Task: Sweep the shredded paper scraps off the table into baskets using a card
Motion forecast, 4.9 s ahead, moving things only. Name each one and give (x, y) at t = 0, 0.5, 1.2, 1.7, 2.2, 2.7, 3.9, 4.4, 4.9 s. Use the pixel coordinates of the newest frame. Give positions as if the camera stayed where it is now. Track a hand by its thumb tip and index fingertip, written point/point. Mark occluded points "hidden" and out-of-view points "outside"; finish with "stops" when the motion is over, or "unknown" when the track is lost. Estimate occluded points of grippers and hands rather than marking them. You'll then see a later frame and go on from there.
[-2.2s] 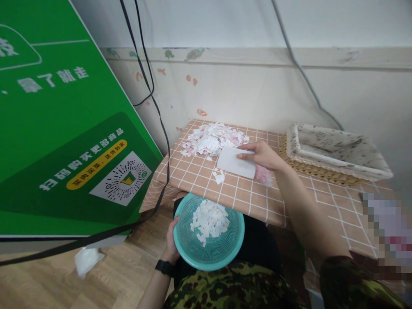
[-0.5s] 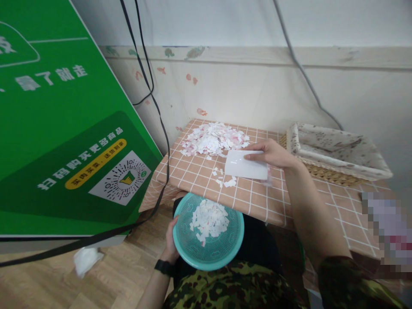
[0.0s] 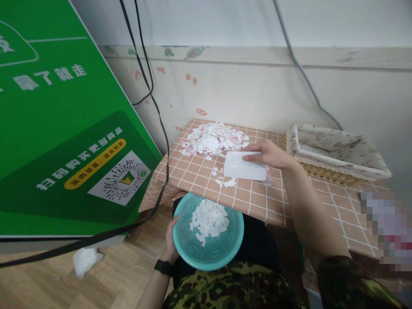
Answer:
white plastic scraper card: (245, 166) (245, 162) (235, 163) (235, 166) (239, 167) (233, 159) (224, 204) (244, 185) (252, 178)
teal plastic colander basket: (209, 232) (208, 232) (208, 232) (209, 231) (208, 231) (209, 231) (206, 231) (208, 231) (219, 241)
left hand: (180, 218)/(183, 217) (180, 218)/(184, 217) (180, 218)/(183, 217) (179, 217)/(184, 217) (179, 217)/(184, 217) (179, 218)/(183, 217) (178, 217)/(184, 215) (179, 218)/(183, 218) (190, 220)/(193, 219)
right hand: (246, 158)/(239, 153) (247, 155)/(242, 151) (238, 156)/(233, 151) (238, 158)/(232, 154) (238, 159)/(233, 154) (237, 154)/(232, 149) (233, 219)/(217, 211) (259, 201)/(246, 188) (261, 190)/(252, 181)

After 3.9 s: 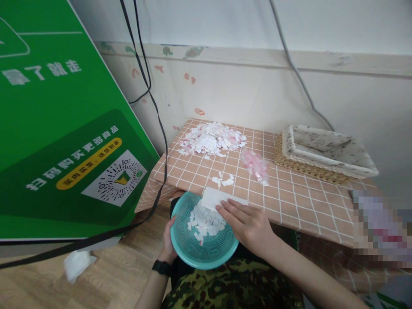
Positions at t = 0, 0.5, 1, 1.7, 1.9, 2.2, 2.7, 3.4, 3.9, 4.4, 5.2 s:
white plastic scraper card: (223, 202) (243, 183) (250, 177) (235, 197) (235, 201) (228, 178) (235, 194) (215, 155) (212, 149) (210, 150) (208, 151)
teal plastic colander basket: (204, 230) (206, 230) (218, 240) (218, 244) (218, 244) (214, 240) (212, 239) (209, 239) (209, 240) (207, 240) (206, 236)
small cluster of white paper scraps: (223, 180) (223, 180) (223, 180) (224, 196) (223, 209) hidden hidden hidden hidden hidden hidden
left hand: (177, 217)/(183, 214) (178, 218)/(181, 217) (189, 218)/(192, 218) (186, 211)/(190, 213) (186, 211)/(191, 214) (183, 211)/(186, 212) (181, 211)/(186, 213) (180, 214)/(184, 215) (179, 215)/(183, 217) stops
right hand: (232, 217)/(216, 209) (258, 199)/(245, 186) (259, 188)/(251, 179) (251, 210)/(238, 196) (253, 209)/(239, 198) (243, 185)/(231, 177) (248, 201)/(237, 192) (223, 155)/(218, 151) (219, 146)/(213, 147) unknown

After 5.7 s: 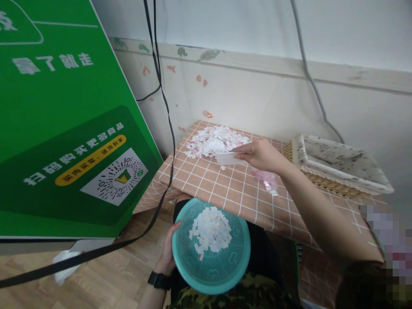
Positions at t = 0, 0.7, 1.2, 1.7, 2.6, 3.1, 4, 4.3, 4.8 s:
white plastic scraper card: (230, 159) (238, 162) (241, 173) (238, 189) (248, 191) (232, 213) (233, 162) (225, 163) (223, 165)
right hand: (239, 155)/(231, 153) (247, 161)/(239, 157) (250, 176)/(244, 170) (256, 197)/(245, 192) (260, 199)/(251, 189) (252, 222)/(239, 207) (242, 164)/(237, 158) (235, 165)/(230, 160) (231, 169)/(225, 163)

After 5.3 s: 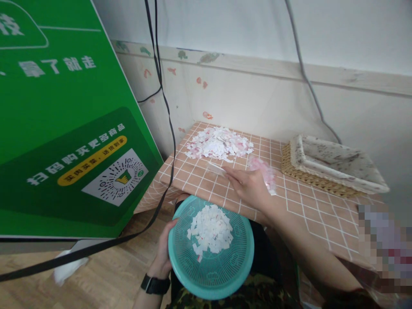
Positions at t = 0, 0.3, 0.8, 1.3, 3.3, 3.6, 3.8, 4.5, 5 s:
white plastic scraper card: (219, 170) (214, 180) (257, 175) (267, 175) hidden hidden outside (361, 292) (303, 196)
teal plastic colander basket: (211, 246) (210, 252) (210, 269) (223, 273) (352, 170) stops
fabric-lined wicker basket: (335, 166) (335, 166) (335, 166) (335, 166) outside (366, 198) (260, 229) (207, 271) (217, 257)
left hand: (181, 221)/(184, 221) (180, 223)/(184, 224) (173, 248)/(176, 252) (165, 251)/(164, 252) (345, 140)/(320, 141) (337, 183)/(303, 157) (234, 236)/(222, 206) (172, 298)/(176, 283) (192, 259)/(194, 254)
right hand: (228, 177)/(221, 169) (220, 176)/(218, 168) (263, 170)/(261, 162) (279, 169)/(277, 164) outside outside (348, 285)/outside (374, 260)/(360, 268) (315, 204)/(309, 194)

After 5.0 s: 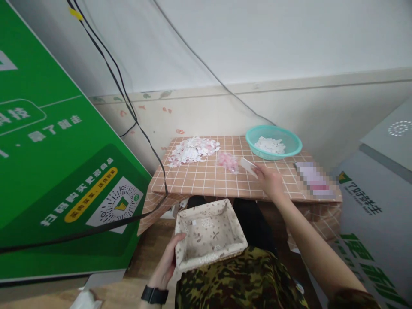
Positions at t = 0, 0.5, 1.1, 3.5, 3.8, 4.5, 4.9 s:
white plastic scraper card: (250, 167) (250, 170) (238, 176) (227, 230) (212, 164) (219, 153) (247, 168)
fabric-lined wicker basket: (209, 233) (219, 220) (219, 215) hidden (226, 218) stops
left hand: (186, 235)/(189, 233) (199, 212)/(201, 206) (198, 205)/(204, 203) unknown
right hand: (255, 169)/(254, 165) (254, 169)/(254, 167) (244, 176)/(243, 174) (207, 196)/(206, 200) (204, 153)/(203, 152) (220, 132)/(224, 143) (257, 153)/(259, 161)

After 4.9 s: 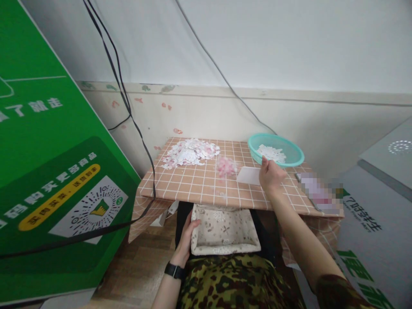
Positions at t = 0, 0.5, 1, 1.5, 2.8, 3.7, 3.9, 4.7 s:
white plastic scraper card: (250, 176) (241, 179) (226, 183) (233, 187) (229, 181) (228, 192) (239, 182) (242, 173)
fabric-lined wicker basket: (224, 230) (220, 227) (217, 226) (217, 226) (211, 226) (212, 225) (213, 226) (223, 231)
left hand: (197, 220)/(196, 208) (195, 214)/(197, 206) (192, 212)/(195, 205) (192, 212)/(195, 205) (187, 213)/(192, 208) (188, 216)/(190, 208) (189, 220)/(191, 211) (198, 221)/(198, 209)
right hand: (263, 160)/(263, 169) (249, 179)/(246, 175) (232, 185)/(228, 184) (239, 191)/(235, 187) (233, 182)/(230, 180) (236, 192)/(232, 190) (247, 181)/(245, 176) (248, 175)/(246, 171)

